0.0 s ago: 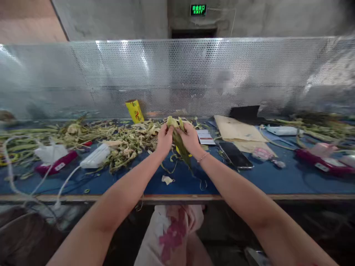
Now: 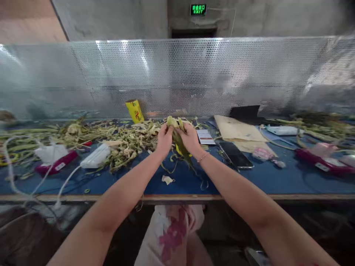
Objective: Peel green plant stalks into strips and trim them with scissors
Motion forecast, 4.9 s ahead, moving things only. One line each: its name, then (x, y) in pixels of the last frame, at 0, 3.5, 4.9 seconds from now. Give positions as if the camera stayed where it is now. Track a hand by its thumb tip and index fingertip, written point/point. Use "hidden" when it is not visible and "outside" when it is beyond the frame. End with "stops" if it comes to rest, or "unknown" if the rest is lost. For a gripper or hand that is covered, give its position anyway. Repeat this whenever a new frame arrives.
right hand: (178, 128)/(183, 133) (177, 128)/(179, 134) (177, 134)/(175, 135)

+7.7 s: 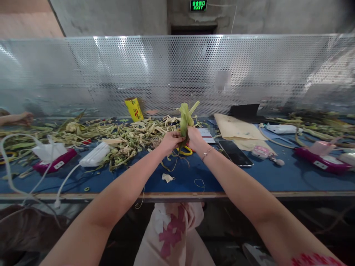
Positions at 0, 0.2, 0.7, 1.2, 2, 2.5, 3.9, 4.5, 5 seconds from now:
green leafy plant stalk: (184, 123) (184, 123) (184, 122) (190, 127) (186, 122) (184, 121) (177, 121) (156, 115) (168, 117)
left hand: (188, 138)/(185, 137) (181, 135)/(180, 133) (176, 135)/(176, 134) (184, 141)/(184, 139) (177, 133)/(179, 133) (179, 133)/(178, 132) (172, 129)/(170, 129) (156, 123)/(155, 123) (164, 125)/(163, 126)
right hand: (184, 126)/(180, 125) (183, 125)/(177, 128) (181, 123)/(182, 123) (188, 123)/(188, 121) (179, 128)/(182, 128) (177, 129)/(179, 129) (179, 133)/(179, 133) (177, 137)/(179, 134) (179, 132)/(177, 135)

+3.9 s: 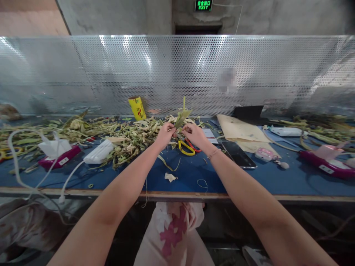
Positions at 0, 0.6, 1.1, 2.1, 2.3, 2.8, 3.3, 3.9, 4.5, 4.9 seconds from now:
green leafy plant stalk: (181, 120) (160, 114) (171, 116) (189, 123) (191, 124) (189, 128) (186, 130) (183, 123) (182, 121) (184, 124)
left hand: (175, 129)/(173, 129) (160, 123)/(158, 122) (167, 125)/(166, 125) (181, 134)/(180, 133) (183, 135)/(181, 135) (181, 136)/(182, 136) (180, 135)/(181, 136) (178, 129)/(175, 129) (178, 127)/(174, 129) (181, 132)/(178, 131)
right hand: (182, 132)/(182, 133) (180, 137)/(182, 134) (182, 132)/(180, 135) (184, 128)/(180, 129) (185, 129)/(181, 126) (186, 130)/(181, 132) (185, 135)/(179, 127) (184, 131)/(181, 127) (184, 128)/(183, 131) (184, 126)/(182, 127)

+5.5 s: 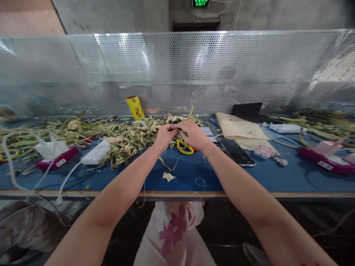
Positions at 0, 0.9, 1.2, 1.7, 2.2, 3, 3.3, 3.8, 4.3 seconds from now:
green leafy plant stalk: (185, 123) (187, 119) (185, 120) (186, 120) (186, 118) (183, 115) stops
right hand: (181, 131)/(173, 128) (183, 129)/(175, 126) (185, 128)/(178, 121) (182, 127)/(179, 123) (184, 125)/(178, 123) (182, 126)/(179, 124) (183, 125)/(178, 125) (183, 125)/(178, 128) (186, 124)/(181, 126)

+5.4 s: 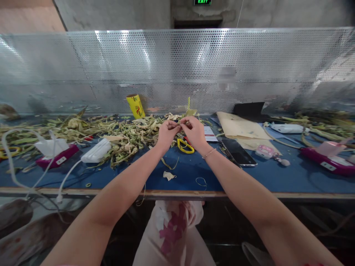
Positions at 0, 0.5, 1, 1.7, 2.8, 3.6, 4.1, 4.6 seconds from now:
green leafy plant stalk: (187, 116) (189, 117) (189, 117) (185, 116) (185, 123) (185, 123) (184, 121) (182, 119)
left hand: (182, 127)/(176, 126) (183, 127)/(180, 122) (180, 122)/(178, 125) (174, 121)/(173, 124) (170, 125)/(169, 127) (164, 124)/(165, 126) (172, 122)/(170, 126) (176, 124)/(174, 126)
right hand: (182, 124)/(180, 124) (183, 123)/(181, 122) (181, 125)/(179, 121) (182, 124)/(183, 130) (177, 133)/(175, 135) (174, 135)/(173, 138) (176, 131)/(176, 134) (177, 130)/(175, 133)

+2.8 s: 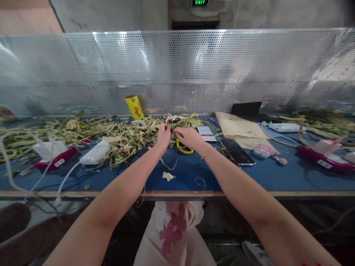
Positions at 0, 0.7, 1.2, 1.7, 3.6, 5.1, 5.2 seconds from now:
right hand: (176, 134)/(174, 136) (173, 136)/(172, 139) (175, 131)/(175, 135) (176, 131)/(174, 134) (174, 133)/(171, 136) (182, 128)/(179, 129) (182, 129)/(179, 129)

